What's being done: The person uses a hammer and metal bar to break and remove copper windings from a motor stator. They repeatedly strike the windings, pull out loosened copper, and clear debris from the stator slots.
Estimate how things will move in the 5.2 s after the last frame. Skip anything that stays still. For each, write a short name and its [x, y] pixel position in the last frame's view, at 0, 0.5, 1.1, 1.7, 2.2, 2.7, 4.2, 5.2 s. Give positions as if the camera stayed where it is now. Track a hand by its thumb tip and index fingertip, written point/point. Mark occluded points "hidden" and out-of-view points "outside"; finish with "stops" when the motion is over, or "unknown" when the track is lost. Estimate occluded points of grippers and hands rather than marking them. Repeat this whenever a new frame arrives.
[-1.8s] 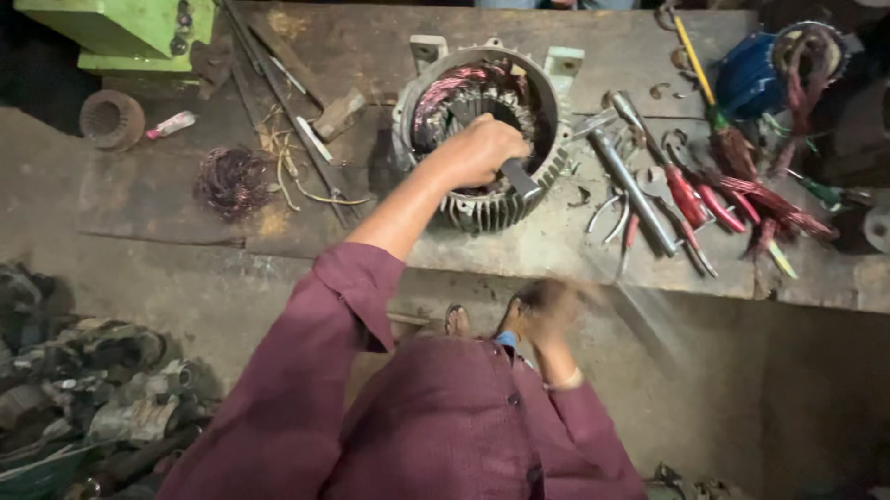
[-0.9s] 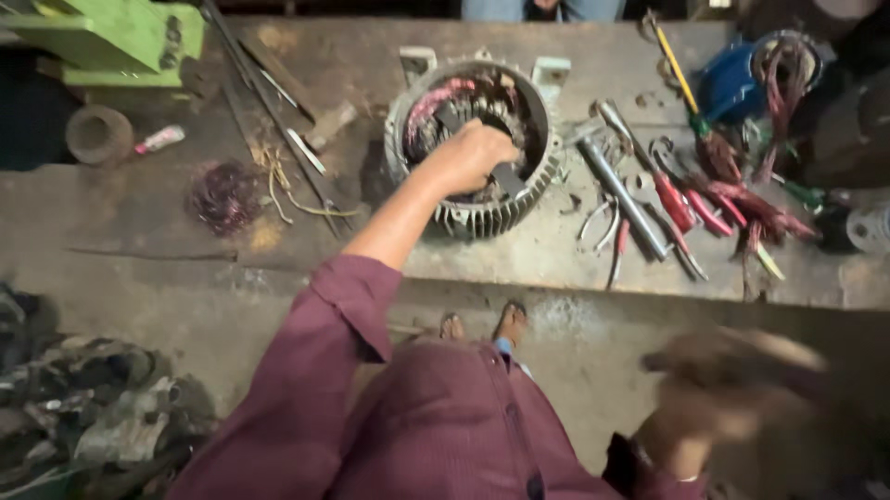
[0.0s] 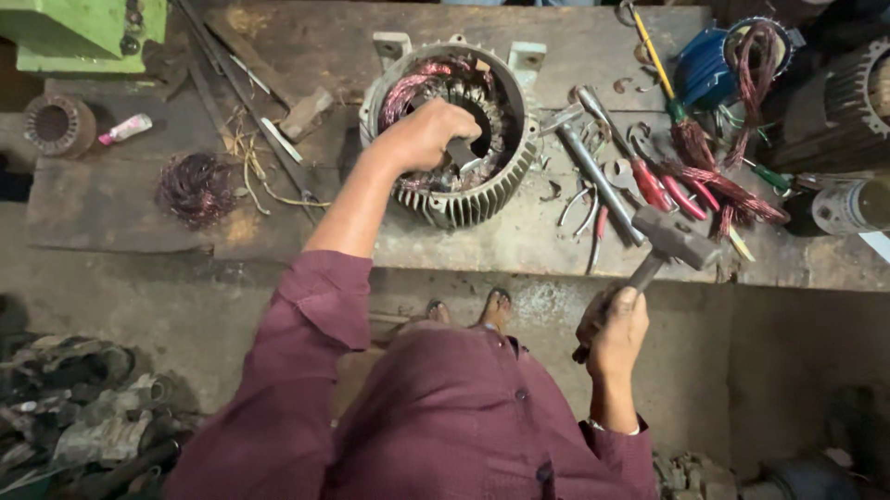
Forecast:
steel sledge hammer: [659, 256] [641, 257] [617, 276] [548, 286] [677, 439] [764, 436] [591, 218] [595, 219]
flat dark metal bar: [448, 136] [464, 151] [467, 153] [466, 152] [462, 145] [460, 143] [476, 136] [476, 136]
bundle of copper winding wire: [400, 94] [400, 94] [400, 94] [400, 94] [400, 94] [400, 94] [429, 85] [439, 99]
left hand: [451, 153]/[464, 144] [466, 172]/[484, 171] [473, 168]/[493, 167] [476, 173]/[485, 173] [473, 168]/[485, 166] [464, 156]/[481, 155] [413, 100]/[398, 96] [424, 116]/[413, 115]
right hand: [634, 290]/[610, 300] [622, 293]/[606, 308] [599, 309]/[579, 318] [518, 278]/[517, 275] [553, 295]/[545, 292] [736, 426]/[697, 368] [593, 245]/[610, 238] [596, 244]/[612, 244]

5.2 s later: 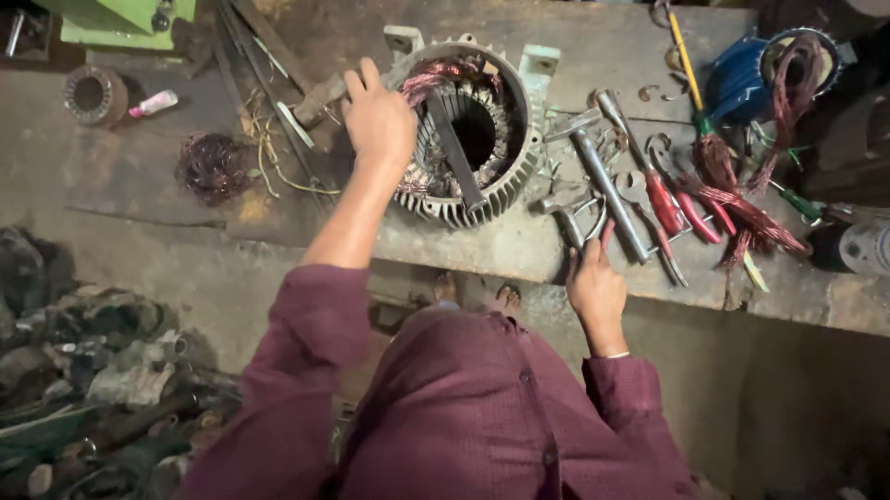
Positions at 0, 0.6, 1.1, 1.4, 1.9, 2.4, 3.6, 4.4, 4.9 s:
flat dark metal bar: [453, 150] [453, 150] [453, 150] [453, 150] [453, 150] [453, 150] [474, 108] [245, 78] [411, 126]
bundle of copper winding wire: [414, 87] [391, 95] [381, 120] [314, 105] [190, 164] [237, 184] hidden hidden hidden
left hand: [399, 104]/[388, 102] [388, 110]/[371, 106] [371, 135]/[364, 127] [307, 96]/[315, 93] [183, 139]/[182, 153] [233, 168]/[179, 151] [486, 156]/[469, 153] [323, 77]/[312, 61] [442, 112]/[440, 114]
right hand: [570, 248]/[587, 249] [566, 251]/[583, 250] [564, 249]/[581, 248] [567, 251]/[584, 249] [570, 257]/[606, 222] [571, 258]/[605, 222] [585, 252]/[603, 251] [591, 251]/[615, 233] [599, 251]/[607, 241]

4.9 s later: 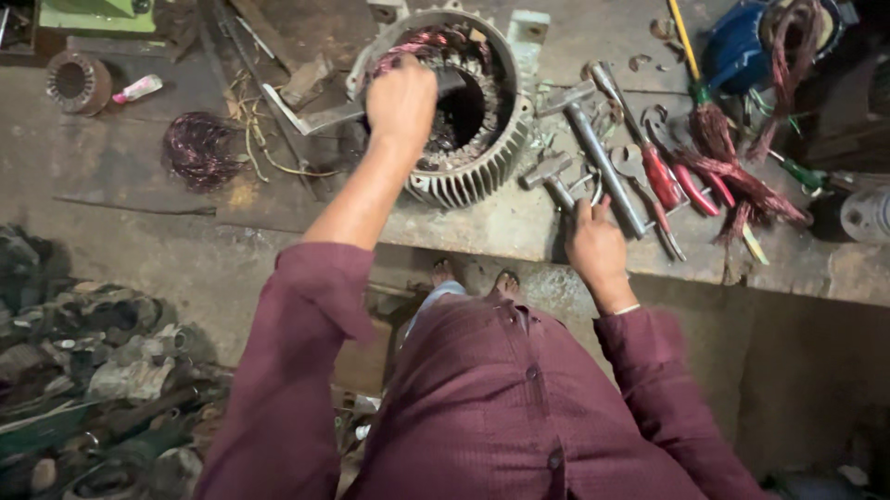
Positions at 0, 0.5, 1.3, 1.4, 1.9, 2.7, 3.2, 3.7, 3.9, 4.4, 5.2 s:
steel sledge hammer: [559, 192] [561, 193] [575, 199] [575, 199] [575, 199] [548, 183] [593, 229] [625, 260] [619, 258] [608, 251] [605, 250]
flat dark metal bar: [382, 103] [347, 77] [326, 75] [339, 65] [353, 67] [351, 255] [487, 137] [484, 125] [480, 120] [481, 127] [468, 132]
left hand: [410, 85]/[409, 88] [370, 68]/[353, 72] [338, 55]/[350, 64] [352, 46]/[357, 66] [362, 51]/[362, 70] [384, 215]/[360, 226] [502, 184]/[509, 180] [522, 171]/[501, 163] [501, 173]/[515, 147] [512, 180]/[512, 174] [516, 168]/[492, 168]
right hand: [576, 223]/[583, 212] [581, 222]/[586, 210] [554, 167]/[574, 139] [522, 157]/[551, 124] [500, 142]/[542, 113] [561, 200]/[576, 187] [596, 258]/[597, 265] [619, 295]/[609, 297] [614, 294]/[604, 297] [605, 286]/[594, 292] [602, 285]/[592, 288]

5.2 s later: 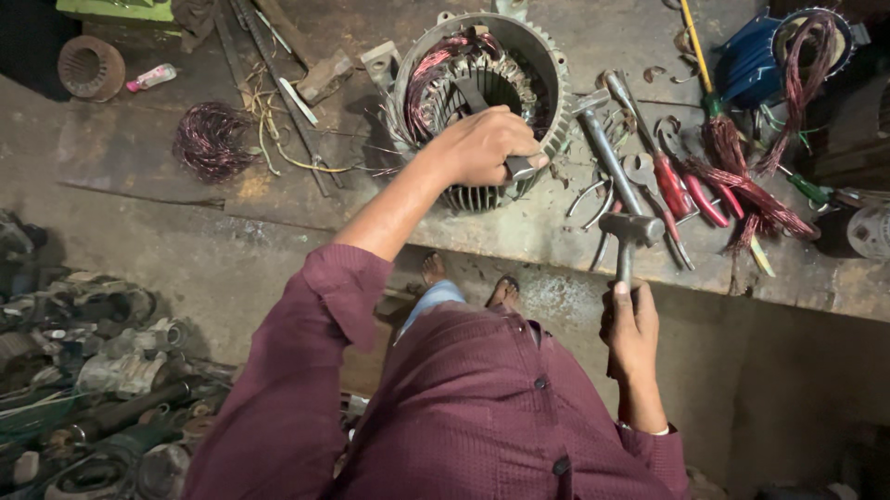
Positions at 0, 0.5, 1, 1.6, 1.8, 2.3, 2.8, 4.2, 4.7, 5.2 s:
steel sledge hammer: [627, 250] [627, 249] [646, 248] [758, 401] [546, 224] [623, 318] [739, 435] [837, 401] [717, 382] [637, 374]
left hand: [542, 163]/[517, 163] [546, 165]/[525, 164] [536, 141]/[514, 140] [497, 148]/[518, 144] [495, 148]/[510, 146] [495, 144]/[509, 143] [495, 140]/[514, 140] [500, 147]/[509, 150] [494, 161]/[509, 164] [497, 163]/[501, 165]
right hand: [621, 286]/[611, 290] [622, 285]/[612, 289] [627, 282]/[624, 286] [635, 330]/[625, 297] [541, 249]/[548, 244] [547, 251]/[547, 254] [590, 290]/[586, 276] [736, 399]/[698, 354] [656, 394]/[638, 353] [587, 391]/[580, 356]

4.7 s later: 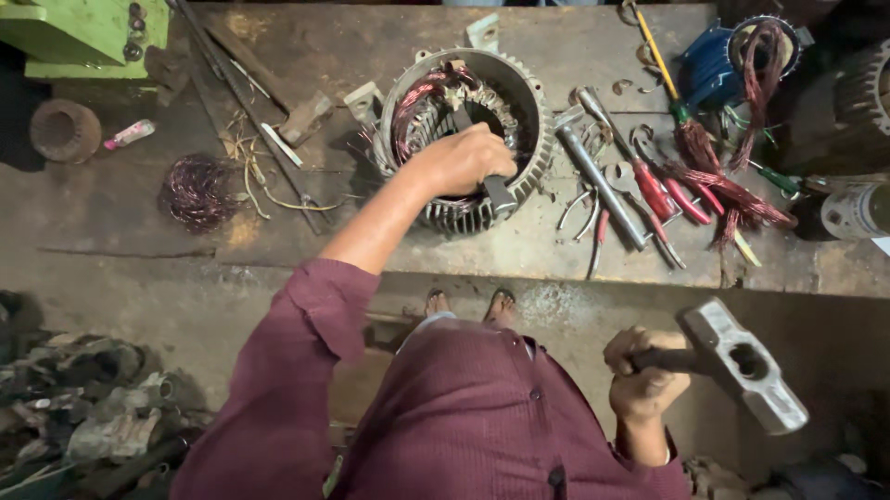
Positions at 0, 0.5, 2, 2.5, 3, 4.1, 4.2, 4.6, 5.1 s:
steel sledge hammer: [723, 362] [648, 365] [622, 331] [602, 288] [457, 273] [506, 243] [533, 242] [551, 295] [605, 395]
flat dark metal bar: [481, 158] [480, 156] [479, 155] [478, 156] [478, 156] [474, 146] [473, 144] [474, 147] [470, 137]
left hand: [485, 175]/[500, 177] [488, 177]/[492, 178] [491, 172]/[489, 177] [483, 172]/[491, 173] [481, 169]/[490, 172] [476, 163]/[492, 163] [477, 160]/[491, 160] [472, 163]/[491, 160] [471, 157]/[489, 155]
right hand: [666, 382]/[644, 345] [600, 387]/[588, 355] [585, 358]/[564, 346] [579, 332]/[562, 325] [484, 300]/[488, 285] [507, 278]/[517, 267] [527, 288]/[537, 275] [516, 282]/[524, 276] [521, 297]/[526, 286]

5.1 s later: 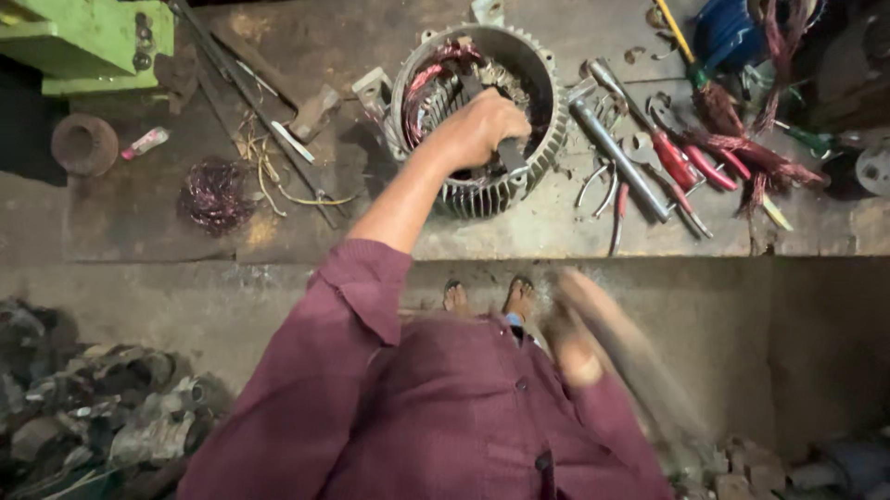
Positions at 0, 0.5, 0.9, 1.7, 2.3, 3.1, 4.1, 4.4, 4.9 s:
steel sledge hammer: [647, 382] [599, 323] [735, 399] [652, 291] [589, 361] [574, 290] [654, 226] [706, 185] [706, 167]
flat dark metal bar: [494, 125] [496, 130] [484, 117] [506, 144] [505, 138] [494, 139] [490, 157] [517, 115] [513, 120]
left hand: [495, 145]/[513, 142] [499, 145]/[519, 143] [493, 132]/[509, 128] [514, 170]/[522, 169] [521, 163]/[521, 165] [505, 153]/[512, 159] [524, 179]/[521, 183] [540, 132]/[552, 129] [541, 128]/[550, 125]
right hand: [554, 285]/[558, 274] [535, 278]/[545, 269] [639, 355]/[631, 319] [620, 320]/[609, 312] [549, 313]/[558, 293] [557, 302]/[558, 287] [627, 263]/[619, 266] [682, 232]/[671, 233] [691, 211]/[679, 218]

